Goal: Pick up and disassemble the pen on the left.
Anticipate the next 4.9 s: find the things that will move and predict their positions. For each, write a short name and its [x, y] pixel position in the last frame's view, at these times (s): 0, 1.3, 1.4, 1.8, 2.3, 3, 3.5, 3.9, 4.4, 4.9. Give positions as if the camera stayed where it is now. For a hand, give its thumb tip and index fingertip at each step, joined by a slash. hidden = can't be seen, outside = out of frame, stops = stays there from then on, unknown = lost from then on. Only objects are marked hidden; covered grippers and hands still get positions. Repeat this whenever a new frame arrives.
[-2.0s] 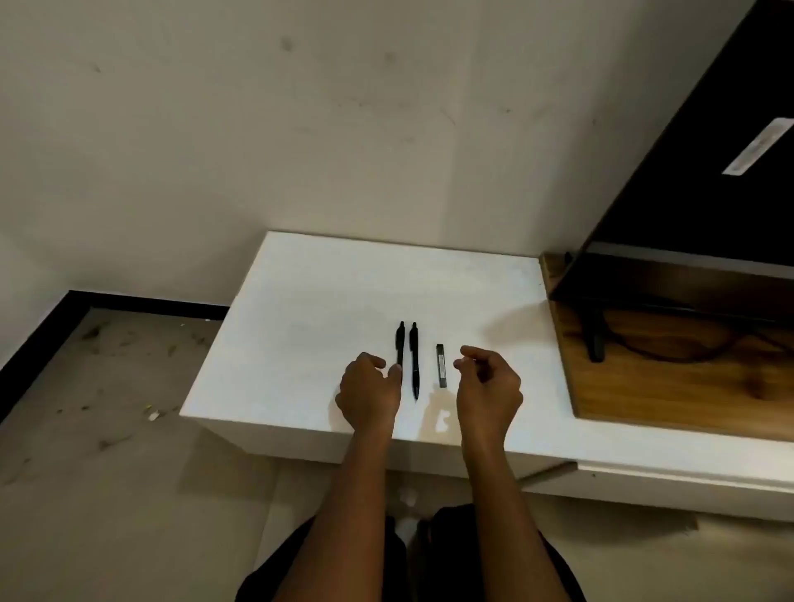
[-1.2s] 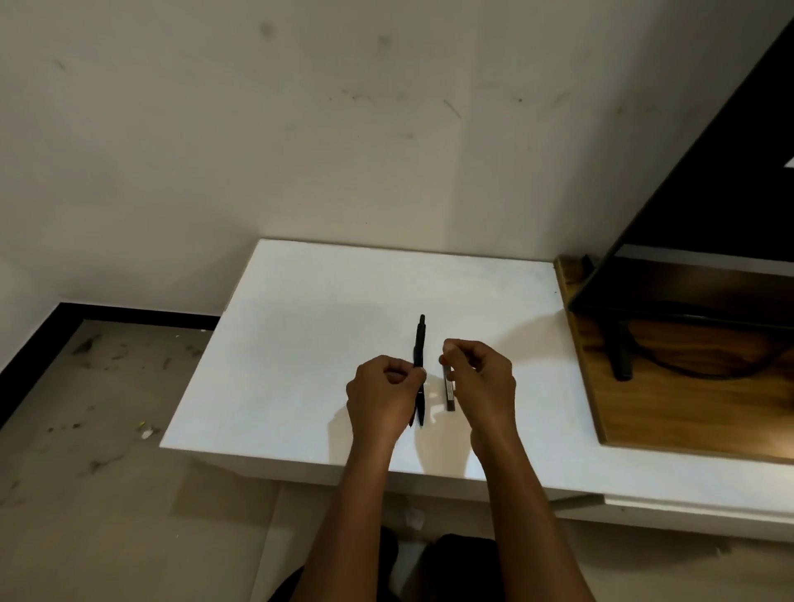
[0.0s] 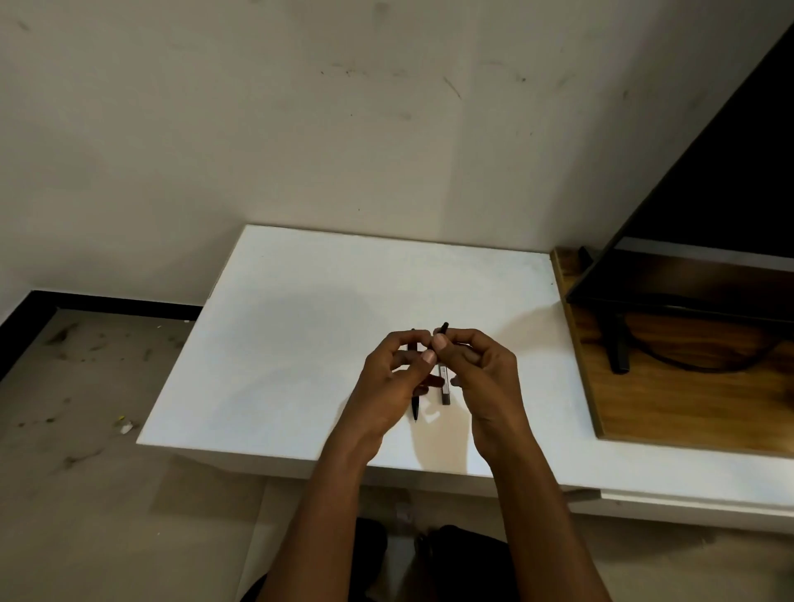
black mechanical pencil: [424, 362] [334, 361] [329, 361] [331, 359] [347, 367] [347, 369] [324, 394] [320, 392] [323, 375] [328, 374]
small black pencil end cap: [444, 326] hidden hidden hidden [342, 394] stops
left hand: [432, 350]/[432, 336] [358, 349]/[357, 345] [351, 347]/[349, 344] [354, 345]/[352, 341] [370, 359]/[367, 354] [368, 364]/[363, 360] [332, 395]/[330, 402] [328, 388]/[326, 390] [331, 368]/[331, 371] [337, 368]/[335, 370]
right hand: [439, 337]/[435, 335] [391, 365]/[395, 360] [383, 370]/[382, 365] [380, 369]/[384, 357] [377, 344]/[376, 343] [379, 348]/[376, 352] [350, 431]/[351, 436] [351, 410]/[345, 414] [377, 367]/[370, 368] [406, 353]/[402, 355]

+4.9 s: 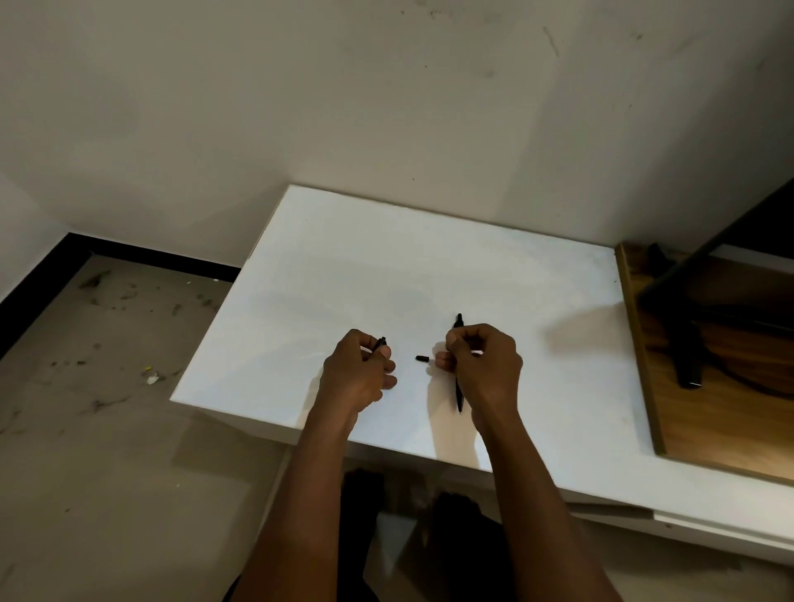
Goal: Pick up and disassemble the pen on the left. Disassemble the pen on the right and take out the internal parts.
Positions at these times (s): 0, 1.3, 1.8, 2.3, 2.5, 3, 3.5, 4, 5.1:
black mechanical pencil: [372, 351] [396, 383] [430, 375] [446, 356] [446, 355] [420, 366] [420, 337] [432, 346] [414, 338]
slim clear lead refill case: [491, 371] [491, 371] [496, 369] [486, 353] [482, 354] [477, 342] [461, 345] stops
square black refill case cap: [491, 348] [491, 348] [489, 348] [489, 325] [485, 326] [476, 316] [463, 322] [467, 333] [493, 363]
left hand: [383, 346]/[379, 348] [420, 337]/[416, 343] [437, 326]/[434, 333] [434, 319]/[436, 318] [434, 316]/[435, 315] [453, 327]/[458, 325] [468, 327]/[463, 321] [468, 338]/[465, 332] [466, 338]/[457, 337]
right hand: [456, 338]/[452, 340] [511, 349]/[510, 353] [489, 364]/[494, 372] [488, 348]/[479, 347] [485, 352]/[478, 349] [476, 343]/[472, 332] [478, 325]/[479, 318] [476, 330]/[470, 333] [500, 352]/[498, 357]

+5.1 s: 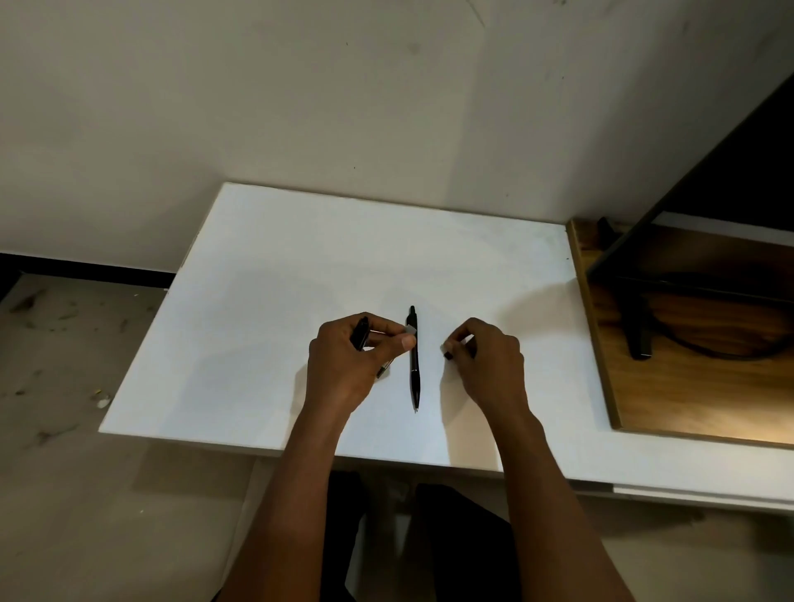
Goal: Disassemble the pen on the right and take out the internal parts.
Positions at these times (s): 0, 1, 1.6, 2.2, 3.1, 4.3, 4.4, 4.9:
black mechanical pencil: [357, 339] [373, 354] [374, 355] [380, 343] [378, 339] stops
slim clear lead refill case: [399, 344] hidden hidden [421, 338] [423, 334] [418, 327] stops
right hand: [455, 342]/[452, 348] [434, 349]/[420, 344] [429, 357]/[416, 349] [433, 347]/[421, 338] [436, 327]/[428, 326] [456, 297]/[451, 303] [456, 295]/[450, 302] [455, 300]/[456, 286]

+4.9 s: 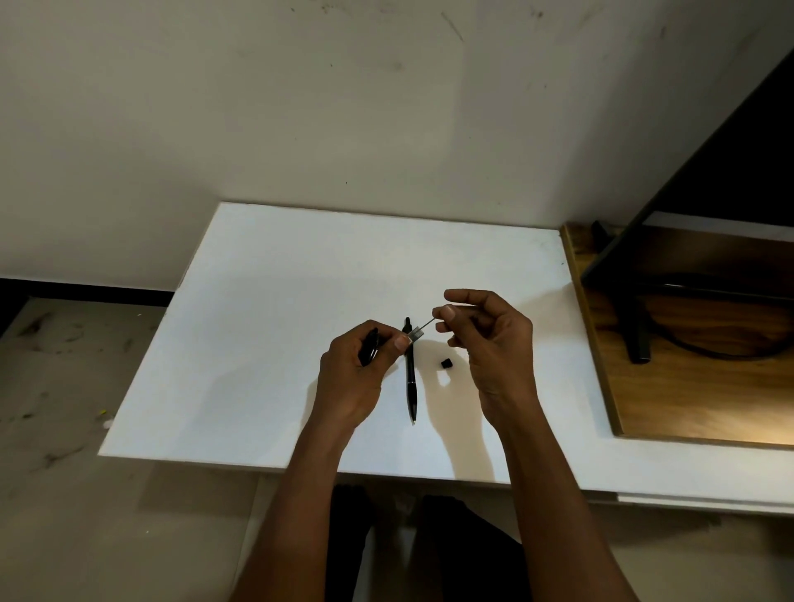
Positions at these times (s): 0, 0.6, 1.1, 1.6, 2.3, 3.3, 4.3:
black mechanical pencil: [367, 351] [367, 351] [369, 351] [377, 348] [374, 348] [372, 347] [388, 346]
slim clear lead refill case: [409, 339] [411, 339] [411, 337] [409, 335] [442, 338] stops
left hand: [402, 336]/[406, 344] [403, 335]/[407, 342] [402, 334]/[407, 342] [405, 324]/[401, 332] [395, 328]/[393, 327] [390, 337]/[396, 328] [399, 342]/[419, 328]
right hand: [448, 311]/[447, 297] [444, 311]/[446, 298] [457, 302]/[460, 286] [467, 318]/[463, 307] [447, 331]/[442, 321] [446, 334]/[446, 318] [462, 287]/[460, 272]

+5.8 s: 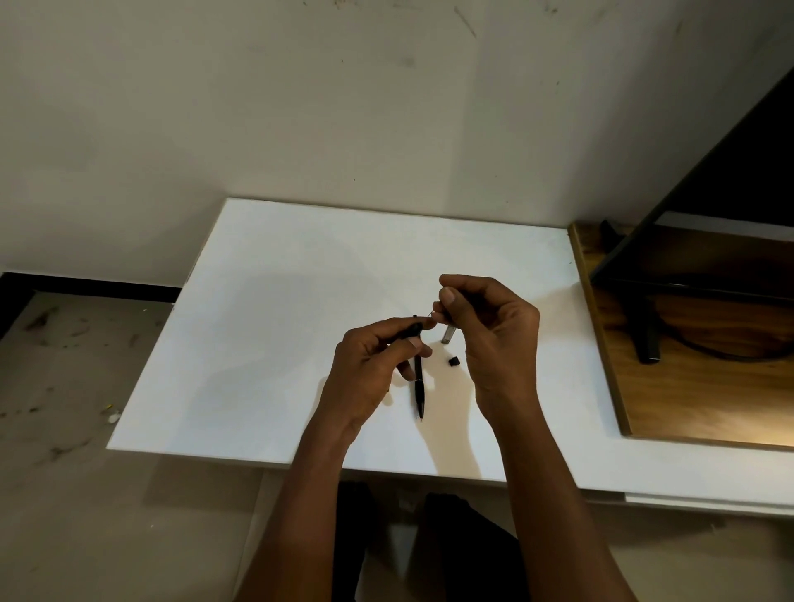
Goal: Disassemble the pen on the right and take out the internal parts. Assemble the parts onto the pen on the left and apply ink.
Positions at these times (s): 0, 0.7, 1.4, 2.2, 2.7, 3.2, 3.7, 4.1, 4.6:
black mechanical pencil: [396, 343] [346, 364] [338, 362] [356, 348] [360, 346] [358, 352] [358, 350] [353, 346] [334, 344]
left hand: [410, 339]/[429, 321] [359, 317]/[358, 296] [347, 318]/[346, 312] [374, 334]/[377, 321] [374, 338]/[378, 321] [377, 340]/[385, 330] [373, 341]/[383, 335] [368, 333]/[376, 329] [343, 320]/[347, 305]
right hand: [448, 294]/[446, 282] [417, 327]/[407, 320] [398, 347]/[392, 348] [395, 318]/[386, 307] [397, 323]/[396, 308] [410, 331]/[400, 317] [404, 330]/[399, 323] [396, 333]/[396, 325] [399, 341]/[393, 334]

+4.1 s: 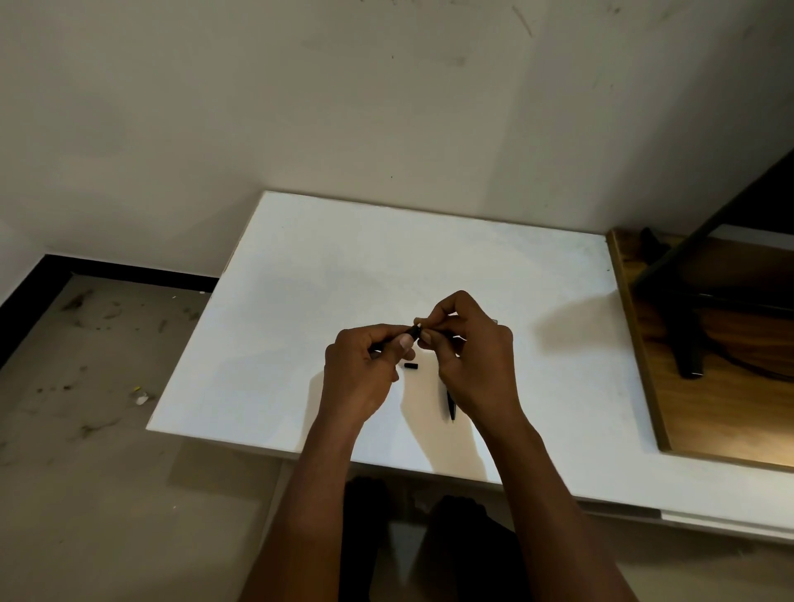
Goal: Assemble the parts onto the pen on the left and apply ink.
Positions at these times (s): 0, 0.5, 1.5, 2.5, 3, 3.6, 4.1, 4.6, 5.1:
black mechanical pencil: [388, 344] [370, 340] [388, 362] [398, 344] [428, 323] [539, 345] [550, 339] [555, 336] [566, 330]
small black pencil end cap: [411, 366] [411, 366] [432, 311] [425, 310] [472, 292] [549, 312] [620, 331] [628, 326] [646, 299]
left hand: [404, 332]/[412, 328] [380, 317]/[384, 302] [406, 326]/[405, 322] [415, 324]/[412, 321] [385, 299]/[400, 319] [465, 353]/[474, 351] [470, 350]/[484, 341] [473, 352]/[484, 344] [477, 356]/[488, 349]
right hand: [433, 333]/[434, 325] [434, 341]/[427, 333] [444, 306]/[437, 301] [434, 310]/[423, 298] [481, 283]/[460, 288] [591, 316]/[584, 350] [609, 305]/[596, 342] [612, 298]/[599, 338] [631, 273]/[602, 326]

